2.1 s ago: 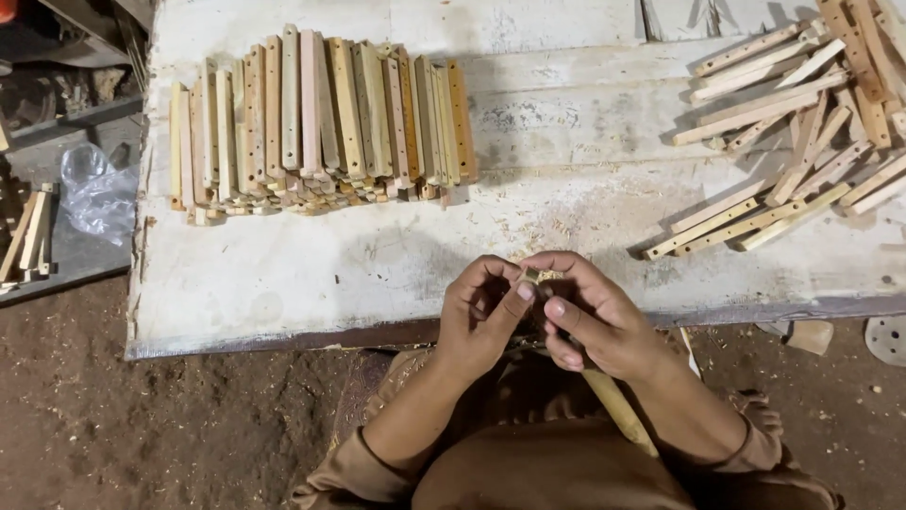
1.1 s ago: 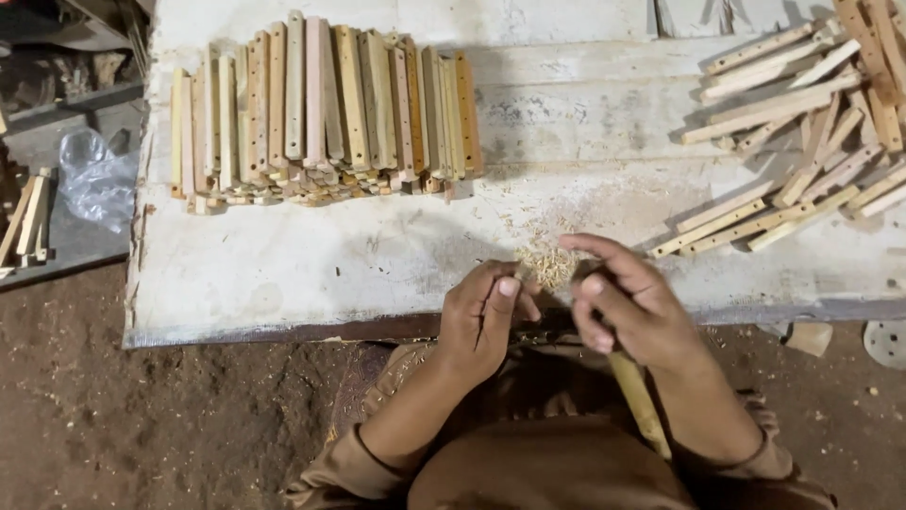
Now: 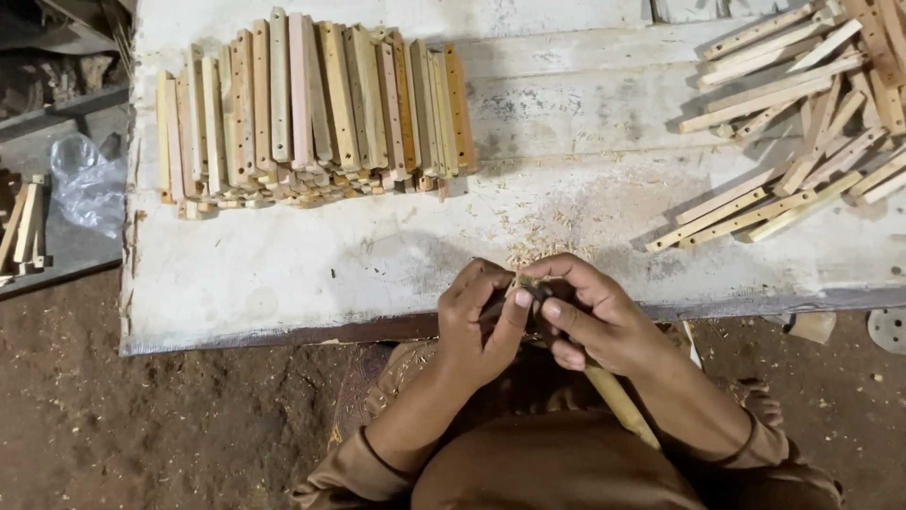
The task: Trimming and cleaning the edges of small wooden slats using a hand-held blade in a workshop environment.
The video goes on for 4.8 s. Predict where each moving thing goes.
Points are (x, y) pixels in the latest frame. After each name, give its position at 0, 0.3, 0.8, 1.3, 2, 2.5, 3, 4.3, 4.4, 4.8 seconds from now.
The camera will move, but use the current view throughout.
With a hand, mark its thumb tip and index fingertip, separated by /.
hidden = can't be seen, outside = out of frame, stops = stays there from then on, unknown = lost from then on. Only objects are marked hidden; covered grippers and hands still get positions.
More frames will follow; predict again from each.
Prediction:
long wooden-handled knife: (596, 373) (605, 363) (596, 375) (597, 373) (600, 373) (628, 356) (619, 370) (611, 377) (610, 377) (617, 380)
pale greyish wooden slat: (522, 288) (518, 278) (524, 287) (530, 293) (524, 287) (516, 276) (554, 301) (540, 292) (540, 292) (529, 300)
left hand: (520, 289)/(521, 295) (504, 282)/(525, 283) (527, 288)/(531, 292) (529, 291)/(536, 303) (522, 288)/(529, 281) (452, 268)/(458, 252) (562, 331)/(562, 292) (553, 298)/(546, 281) (555, 300)/(546, 283) (528, 305)/(538, 302)
right hand: (553, 307)/(528, 277) (570, 289)/(547, 256) (555, 310)/(531, 272) (559, 307)/(537, 283) (558, 308)/(536, 270) (602, 276)/(583, 247) (577, 305)/(564, 271) (574, 302)/(551, 268) (577, 304)/(557, 269) (589, 313)/(558, 278)

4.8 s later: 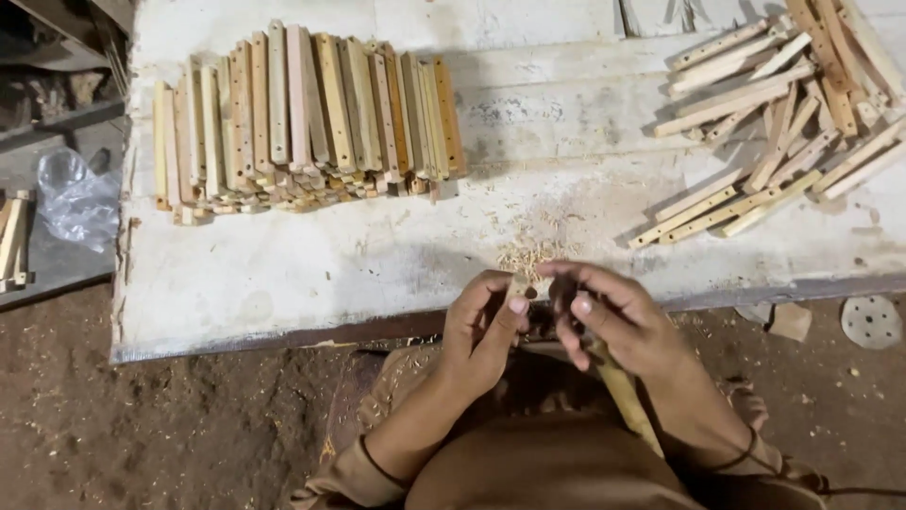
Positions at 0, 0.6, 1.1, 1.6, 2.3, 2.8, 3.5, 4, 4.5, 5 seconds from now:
long wooden-handled knife: (606, 366) (585, 387) (587, 386) (597, 376) (594, 363) (582, 379) (555, 268) (463, 166) (645, 286) (769, 396)
pale greyish wooden slat: (521, 292) (515, 304) (517, 304) (514, 295) (524, 311) (509, 298) (471, 217) (382, 104) (361, 100) (361, 100)
pinkish wooden slat: (701, 193) (701, 193) (701, 193) (701, 193) (701, 193) (701, 193) (701, 193) (701, 193) (701, 193) (649, 227)
left hand: (520, 295)/(529, 293) (517, 304)/(513, 314) (524, 307)/(515, 314) (512, 297)/(525, 300) (525, 310)/(522, 315) (498, 297)/(516, 312) (467, 282)/(447, 243) (396, 162)/(378, 173) (540, 220)/(529, 218) (757, 190)/(740, 183)
right hand: (577, 303)/(547, 272) (544, 324)/(520, 299) (541, 323)/(520, 296) (564, 309)/(539, 270) (555, 288)/(536, 262) (540, 317)/(517, 291) (482, 174)/(487, 124) (374, 60)/(376, 35) (585, 182)/(568, 140) (793, 291)/(766, 253)

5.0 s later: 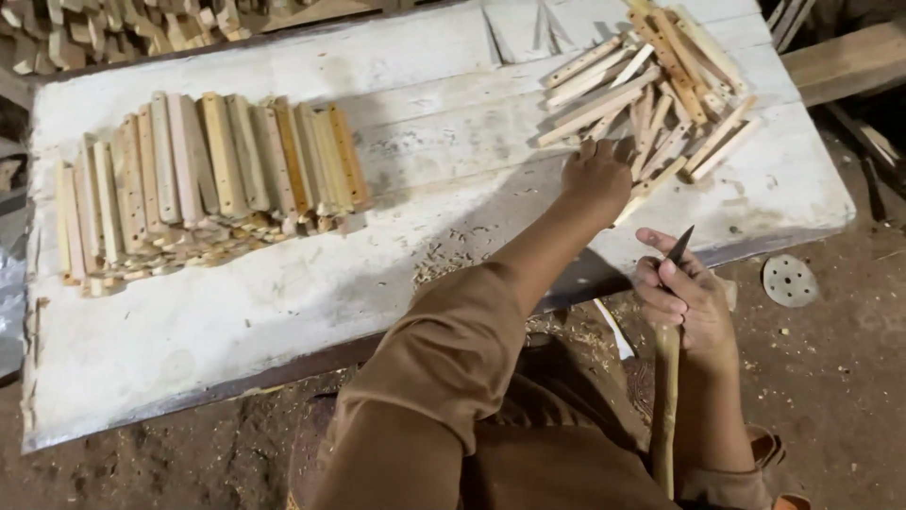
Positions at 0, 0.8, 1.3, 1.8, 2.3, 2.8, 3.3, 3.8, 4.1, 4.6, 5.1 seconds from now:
long wooden-handled knife: (667, 361) (517, 389) (523, 380) (509, 404) (523, 382) (503, 404) (513, 394) (501, 402) (501, 401) (525, 373) (503, 387)
pinkish wooden slat: (521, 231) (439, 299) (441, 317) (434, 321) (436, 334) (426, 326) (418, 331) (427, 322) (427, 323) (413, 355) (380, 346)
left hand: (626, 178)/(616, 174) (438, 315)/(432, 284) (444, 338)/(446, 312) (439, 327)/(438, 332) (437, 334)/(440, 338) (423, 331)/(432, 335) (418, 327)/(430, 331) (417, 326)/(428, 330) (418, 328)/(429, 332) (393, 344)/(424, 360) (301, 319)/(338, 330)
right hand: (664, 262)/(641, 232) (471, 329)/(449, 287) (485, 313)/(461, 290) (461, 345)/(440, 308) (481, 309)/(460, 283) (456, 350)/(435, 313) (468, 332)/(445, 299) (455, 346)/(436, 313) (457, 346)/(437, 314) (489, 300)/(469, 270) (453, 354)/(443, 327)

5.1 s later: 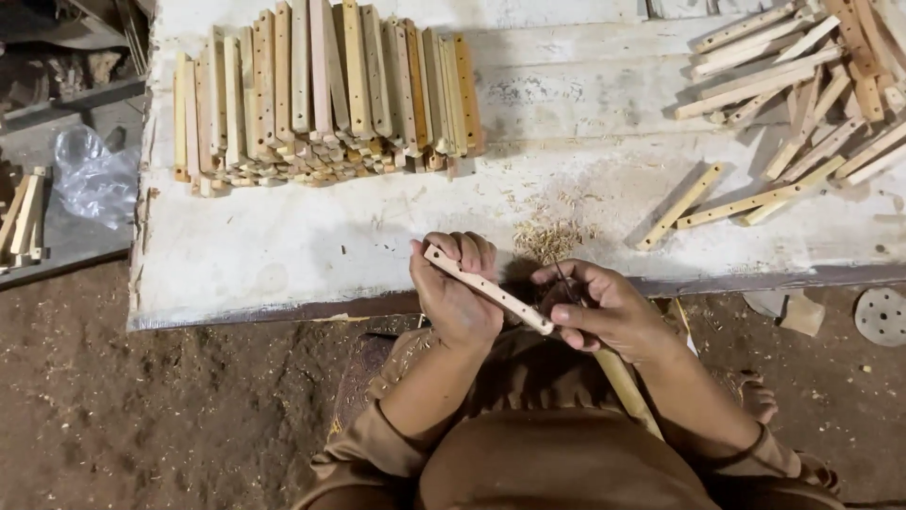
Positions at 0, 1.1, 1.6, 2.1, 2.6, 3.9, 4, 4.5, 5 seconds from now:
pinkish wooden slat: (488, 289) (538, 272) (541, 277) (531, 276) (526, 284) (524, 271) stops
left hand: (412, 246)/(450, 265) (539, 293)/(542, 267) (540, 295)/(547, 262) (533, 282)/(540, 276) (530, 288)/(528, 295) (511, 270)/(534, 280) (512, 273)/(535, 276) (532, 283)/(526, 289) (513, 276)/(533, 296)
right hand: (556, 313)/(546, 284) (575, 297)/(556, 263) (569, 302)/(549, 274) (572, 298)/(544, 261) (558, 303)/(536, 273) (570, 292)/(548, 255) (564, 298)/(542, 258) (555, 305)/(533, 276) (562, 296)/(537, 259)

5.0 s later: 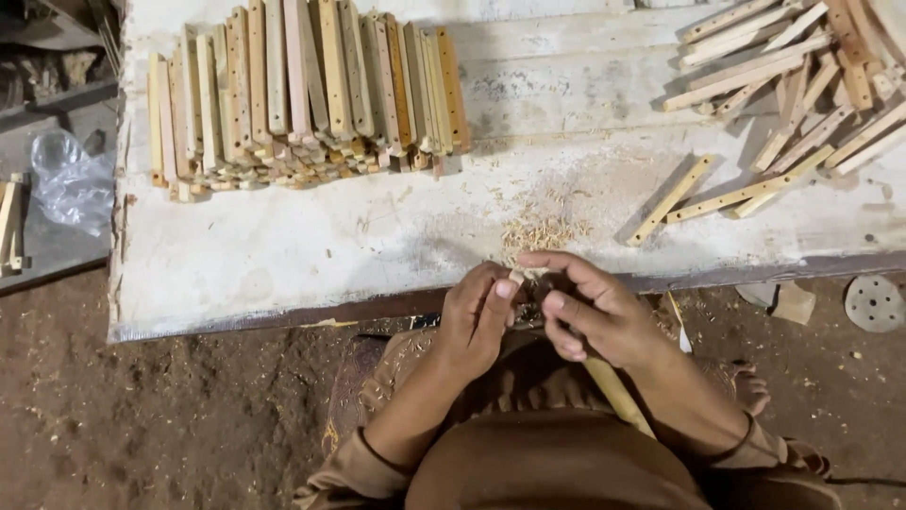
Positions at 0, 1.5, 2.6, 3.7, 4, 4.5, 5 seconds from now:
long wooden-handled knife: (597, 367) (492, 148) (752, 325) (622, 361) (626, 358) (613, 384) (600, 385)
pinkish wooden slat: (514, 279) (397, 77) (403, 83) stops
yellowish wooden slat: (670, 200) (670, 200) hidden (553, 253) (565, 259) (531, 282) (523, 291)
left hand: (499, 280)/(520, 299) (415, 150)/(408, 148) (660, 176)/(644, 179) (547, 271)/(543, 265) (561, 275)/(553, 267) (541, 292)/(526, 288) (537, 300)/(520, 298)
right hand: (551, 298)/(525, 260) (392, 22)/outside (766, 223)/(741, 187) (581, 283)/(560, 251) (597, 276)/(573, 243) (572, 307)/(541, 263) (558, 317)/(533, 285)

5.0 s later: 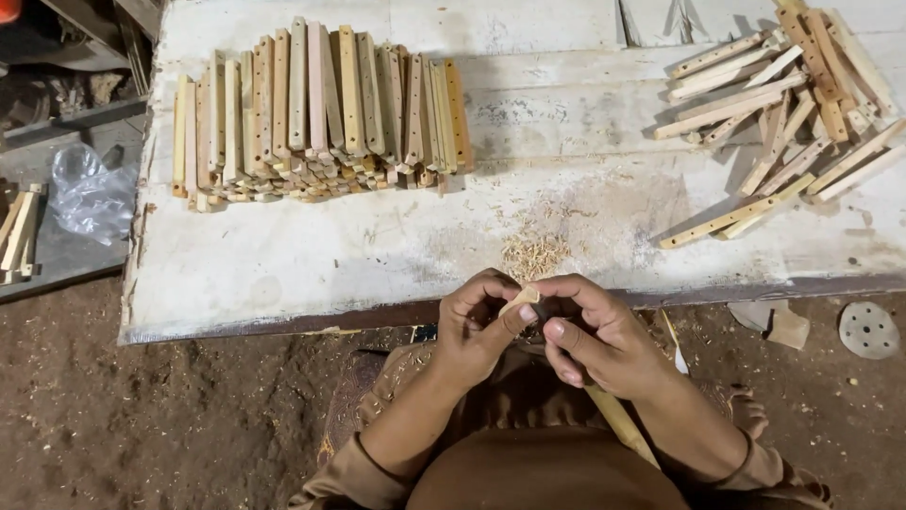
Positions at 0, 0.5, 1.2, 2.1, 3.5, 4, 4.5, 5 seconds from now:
long wooden-handled knife: (595, 390) (598, 389) (605, 379) (604, 373) (589, 381) (594, 379) (586, 377) (617, 363)
yellowish wooden slat: (522, 299) (525, 301) (522, 293) (509, 332) (520, 303) (512, 291) (516, 293) (498, 305)
left hand: (536, 307)/(519, 306) (538, 310)/(521, 304) (517, 296)/(526, 293) (526, 295)/(535, 294) (524, 305)/(521, 318) (510, 293)/(524, 293) (520, 295)/(516, 307) (473, 290)/(487, 282)
right hand: (555, 324)/(533, 295) (562, 323)/(539, 294) (571, 309)/(542, 271) (556, 300)/(535, 265) (556, 315)/(534, 293) (562, 311)/(540, 277) (544, 310)/(521, 288) (584, 285)/(566, 252)

